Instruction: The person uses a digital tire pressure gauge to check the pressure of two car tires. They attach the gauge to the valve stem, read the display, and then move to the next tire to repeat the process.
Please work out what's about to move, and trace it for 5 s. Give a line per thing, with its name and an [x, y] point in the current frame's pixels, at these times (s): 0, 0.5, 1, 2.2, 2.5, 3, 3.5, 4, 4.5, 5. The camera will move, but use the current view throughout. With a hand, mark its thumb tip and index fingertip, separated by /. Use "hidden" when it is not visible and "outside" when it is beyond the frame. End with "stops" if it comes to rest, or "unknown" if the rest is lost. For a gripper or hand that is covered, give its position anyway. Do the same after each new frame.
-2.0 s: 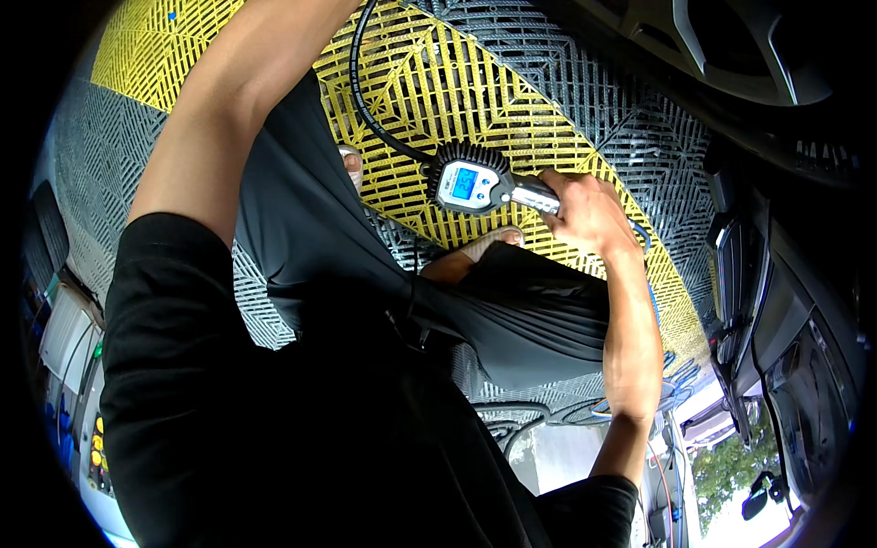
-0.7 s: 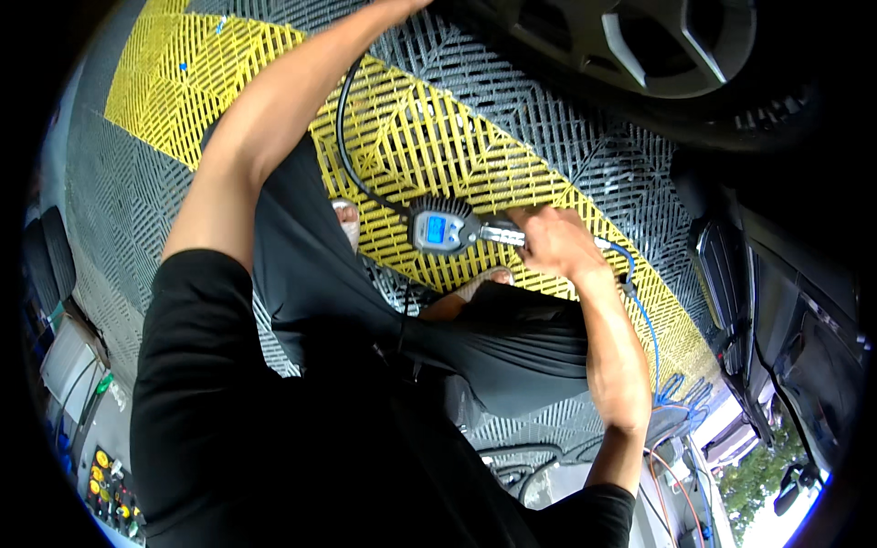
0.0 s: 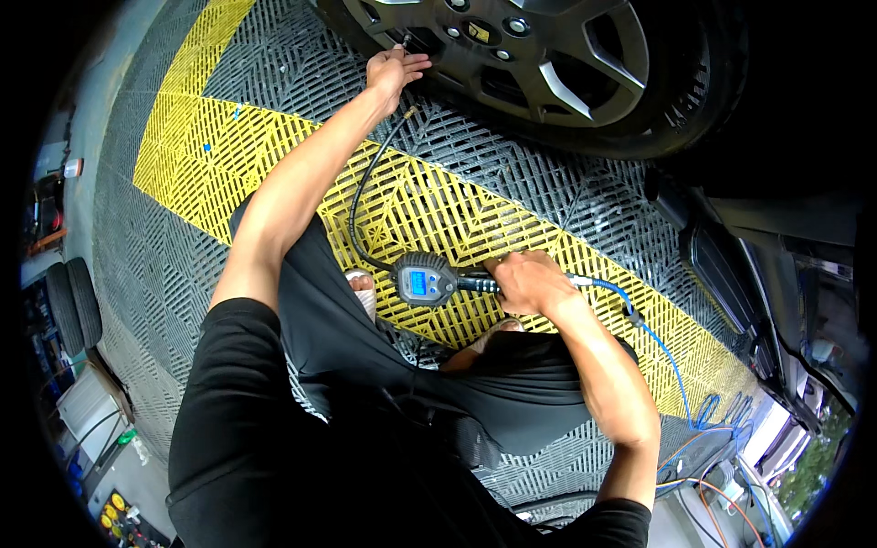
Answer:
digital tire pressure gauge: [428, 281] [430, 283] [429, 282] [431, 281] [430, 280] [434, 279] [432, 280] [434, 279] [467, 258] [110, 131]
blue coiled air hose: [667, 351] [667, 351] [667, 351] [667, 351] [667, 351] [667, 351] [667, 351] [667, 351] [650, 384] [691, 356]
left hand: [400, 48]/[407, 53] [403, 41]/[403, 48] [409, 45]/[407, 54] [400, 44]/[405, 59] [397, 45]/[403, 58] [408, 47]/[410, 57] [400, 49]/[407, 57] [407, 51]/[416, 59] [256, 321]/[257, 308] [160, 446]/[176, 446]
right hand: [510, 291]/[507, 281] [512, 294]/[513, 286] [512, 294]/[513, 285] [517, 288]/[505, 273] [519, 287]/[507, 274] [515, 291]/[514, 279] [514, 292]/[510, 276] [520, 287]/[510, 270] [534, 326]/[543, 293] [76, 228]/[115, 243]

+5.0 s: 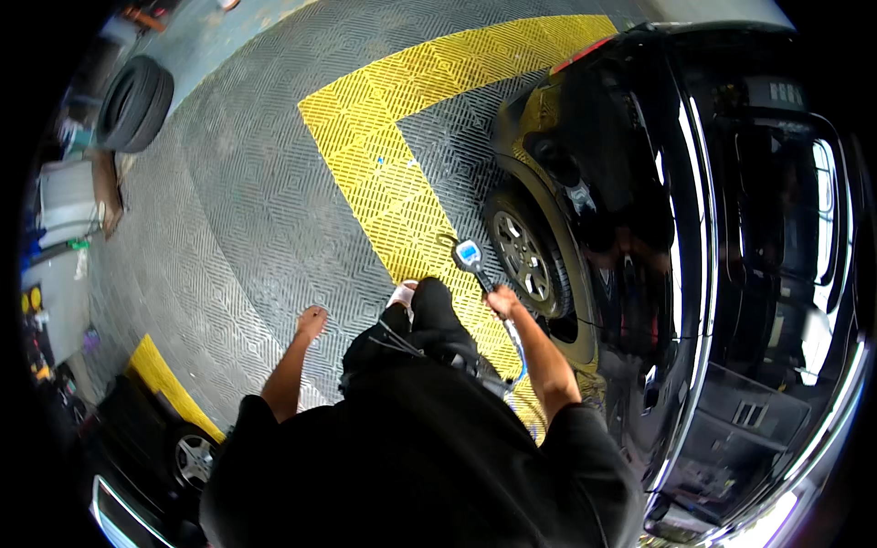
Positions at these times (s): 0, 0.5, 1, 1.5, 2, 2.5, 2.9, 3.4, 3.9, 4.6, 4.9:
digital tire pressure gauge: [470, 258] [407, 57] outside outside outside outside [699, 11] [705, 77] [715, 108] [708, 113] [695, 111]
blue coiled air hose: [522, 370] [554, 302] [505, 74] outside outside outside outside [689, 40] [695, 69] [700, 108] [687, 104]
left hand: [325, 311]/[326, 314] [269, 148]/[272, 154] outside outside outside outside outside outside [733, 84]/[731, 83] [709, 158]/[709, 154] [694, 165]/[693, 162]
right hand: [485, 298]/[487, 303] [410, 103]/[410, 108] outside outside outside outside [684, 3]/[686, 8] [695, 59]/[695, 69] [711, 92]/[709, 100] [702, 103]/[701, 111] [690, 102]/[688, 109]

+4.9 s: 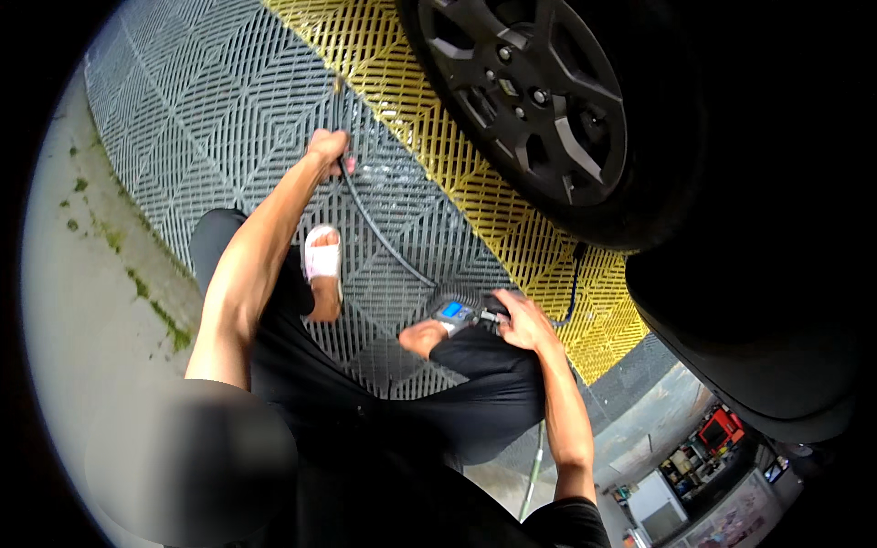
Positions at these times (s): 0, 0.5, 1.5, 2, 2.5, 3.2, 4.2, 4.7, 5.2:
digital tire pressure gauge: [459, 308] [419, 280] [426, 273] [423, 270] [421, 270] stops
blue coiled air hose: [574, 285] [582, 265] [586, 272] stops
small black valve cap: hidden [592, 136] [598, 134] [597, 127] [596, 120] [595, 120] [590, 113] [595, 119] [595, 117]
left hand: [346, 136]/[346, 147] [581, 138]/[576, 144] [593, 128]/[588, 147] [587, 111]/[584, 130] [592, 117]/[589, 139] stops
right hand: [506, 322]/[496, 294] [477, 286]/[470, 264] [484, 291]/[481, 268] [485, 281]/[480, 265] [482, 283]/[476, 261] [480, 285]/[477, 264] stops

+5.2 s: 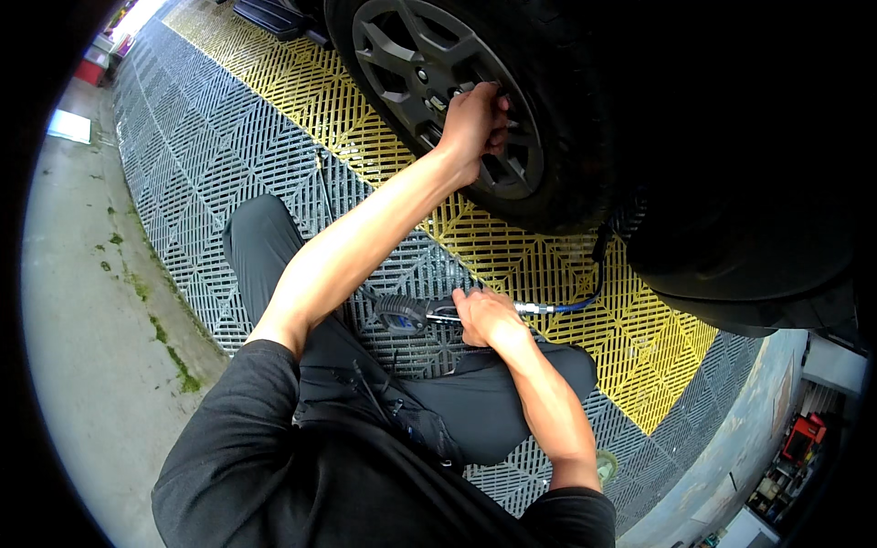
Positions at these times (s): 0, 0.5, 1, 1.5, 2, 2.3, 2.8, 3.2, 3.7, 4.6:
digital tire pressure gauge: [403, 314] [402, 315] [403, 315] [404, 313] [406, 314] [403, 315] [400, 328] [387, 367] [382, 333] [380, 334]
blue coiled air hose: [600, 289] [600, 289] [600, 289] [600, 289] [600, 289] [600, 289] [600, 289] [575, 292] stops
small black valve cap: [497, 85] [494, 79] [498, 83] [494, 89] [421, 116] hidden hidden hidden hidden hidden
left hand: [495, 88]/[501, 106] [494, 87]/[500, 104] [496, 87]/[503, 107] [498, 91]/[486, 106] [415, 106]/[406, 125] [348, 133]/[338, 150] [325, 174]/[310, 190] [336, 151]/[331, 176] [476, 138]/[451, 138] [489, 95]/[462, 128]
right hand: [469, 321]/[464, 300] [470, 320]/[464, 299] [471, 318]/[463, 298] [471, 316]/[465, 299] [472, 319]/[466, 298] [470, 318]/[464, 299] [470, 327]/[461, 308] [466, 353]/[442, 323] [471, 335]/[452, 311] [464, 346]/[451, 317]

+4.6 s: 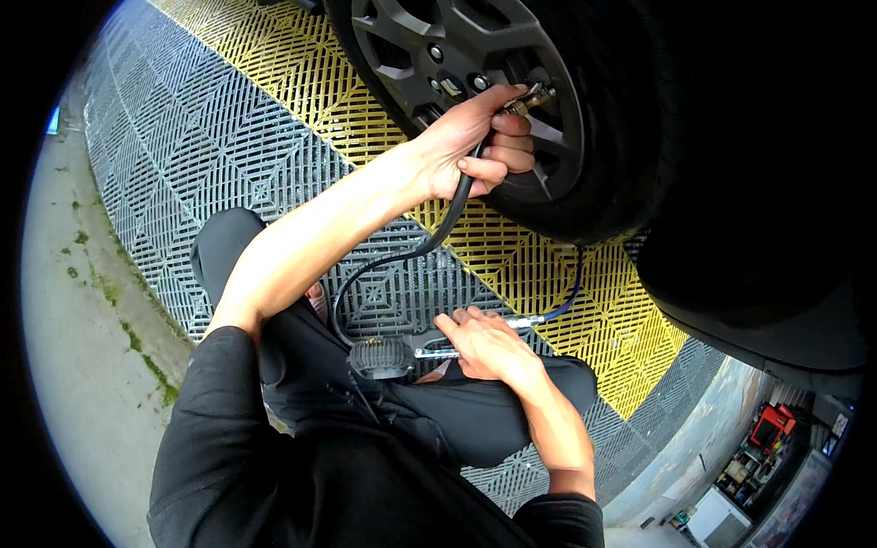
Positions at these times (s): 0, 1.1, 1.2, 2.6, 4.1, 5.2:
digital tire pressure gauge: [384, 358] [396, 340] [396, 340] [392, 332] [390, 319] [403, 338]
left hand: [524, 91]/[491, 129] [554, 77]/[518, 117] [554, 76]/[519, 117] [547, 75]/[513, 116] [550, 74]/[510, 108] [370, 145]/[379, 125]
right hand: [464, 354]/[451, 324] [474, 343]/[467, 324] [474, 343]/[466, 324] [467, 332]/[470, 321] [467, 333]/[460, 311] [471, 336]/[475, 331]

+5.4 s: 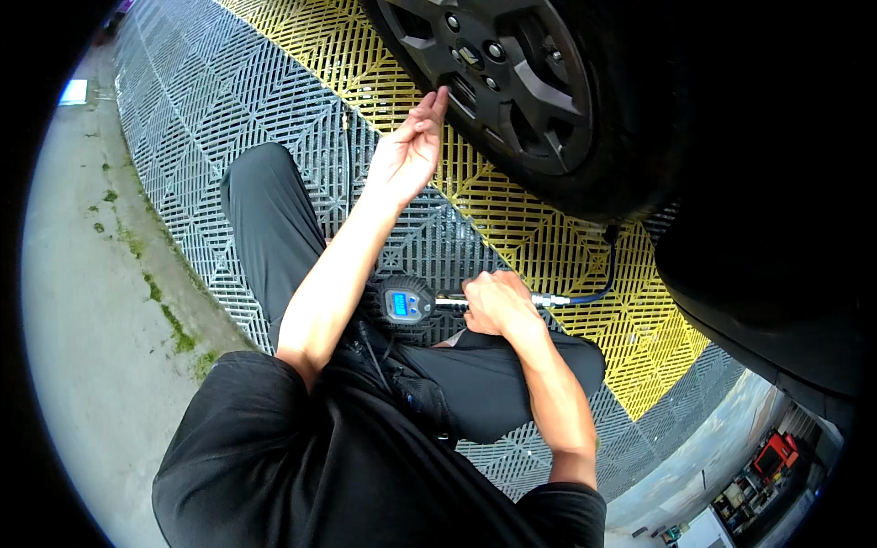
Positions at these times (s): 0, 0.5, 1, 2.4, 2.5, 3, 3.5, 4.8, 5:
small black valve cap: hidden [466, 104] [466, 99] [550, 56] [556, 61] [549, 51] [550, 51] stops
left hand: [416, 113]/[434, 92] [447, 120]/[466, 99] [447, 91]/[474, 108] [549, 62]/[551, 66] [551, 63]/[551, 59] [540, 60]/[545, 58] [547, 56]/[547, 46] [548, 54]/[554, 57] [553, 53]/[557, 58]

